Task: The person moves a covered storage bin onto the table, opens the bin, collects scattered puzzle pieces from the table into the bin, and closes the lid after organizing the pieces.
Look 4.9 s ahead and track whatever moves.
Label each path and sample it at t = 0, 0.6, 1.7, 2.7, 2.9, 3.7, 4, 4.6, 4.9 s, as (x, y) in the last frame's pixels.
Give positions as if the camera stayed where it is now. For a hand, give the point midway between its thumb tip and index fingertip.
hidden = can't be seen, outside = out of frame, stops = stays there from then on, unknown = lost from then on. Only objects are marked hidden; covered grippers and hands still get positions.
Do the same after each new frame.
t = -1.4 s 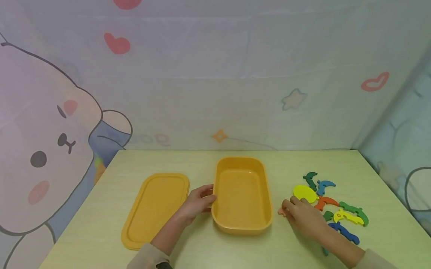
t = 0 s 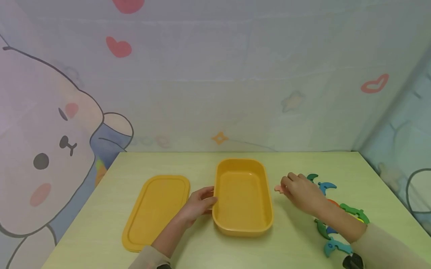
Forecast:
pink curved puzzle piece: (279, 189) (267, 185) (247, 190) (237, 197) (237, 198) (243, 209) stops
right hand: (277, 187) (264, 183) (244, 188) (236, 194) (234, 195) (239, 189) (245, 182) (258, 176) (265, 176)

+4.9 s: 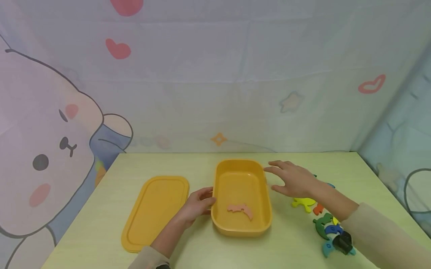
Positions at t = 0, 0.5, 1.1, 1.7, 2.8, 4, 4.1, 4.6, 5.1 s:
round yellow puzzle piece: (304, 203) (304, 203) (304, 203) (297, 199) (290, 199) (288, 198) (288, 195) (282, 187) (276, 180)
right hand: (264, 176) (272, 180) (280, 192) (286, 195) (283, 196) (281, 193) (281, 190) (277, 183) (270, 177)

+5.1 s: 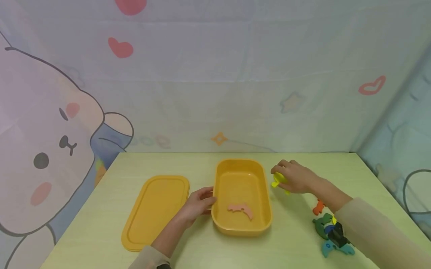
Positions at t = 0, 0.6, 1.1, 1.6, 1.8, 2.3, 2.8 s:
round yellow puzzle piece: (279, 179) (263, 175) (252, 176) (247, 179) (246, 179) (242, 180) (241, 181)
right hand: (270, 176) (256, 173) (246, 175) (242, 177) (239, 178) (235, 180) (234, 180)

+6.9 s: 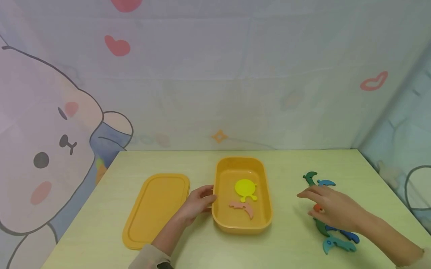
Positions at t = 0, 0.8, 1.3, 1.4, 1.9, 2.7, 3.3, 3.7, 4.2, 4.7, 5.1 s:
turquoise curved puzzle piece: (337, 243) (337, 243) (337, 243) (337, 243) (334, 243) (330, 244) (328, 235) (323, 226) (314, 213) (305, 202) (298, 196)
right hand: (296, 200) (313, 222) (317, 237) (318, 238) (318, 240) (318, 240) (318, 230) (311, 220) (306, 209) (297, 199) (290, 193)

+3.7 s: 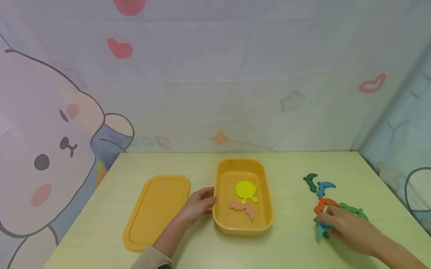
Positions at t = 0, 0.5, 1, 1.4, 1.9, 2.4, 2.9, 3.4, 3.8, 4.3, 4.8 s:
turquoise curved puzzle piece: (324, 227) (315, 214) (305, 204) (298, 197) (288, 190) (274, 186) (258, 189) (243, 193) (236, 192) (231, 195) (228, 197)
right hand: (311, 222) (307, 211) (298, 201) (290, 194) (281, 188) (268, 184) (254, 186) (240, 186) (233, 186) (228, 190) (225, 190)

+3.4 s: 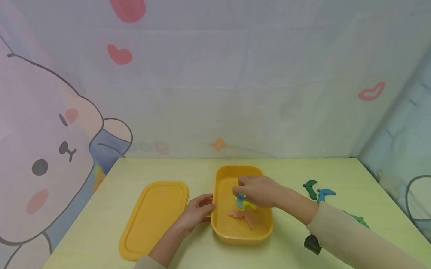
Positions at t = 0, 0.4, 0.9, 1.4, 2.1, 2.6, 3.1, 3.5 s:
turquoise curved puzzle piece: (241, 200) (235, 199) (229, 202) (226, 203) (230, 194) stops
right hand: (239, 193) (232, 192) (226, 196) (224, 196) (228, 191) (243, 185) (258, 184) (266, 188)

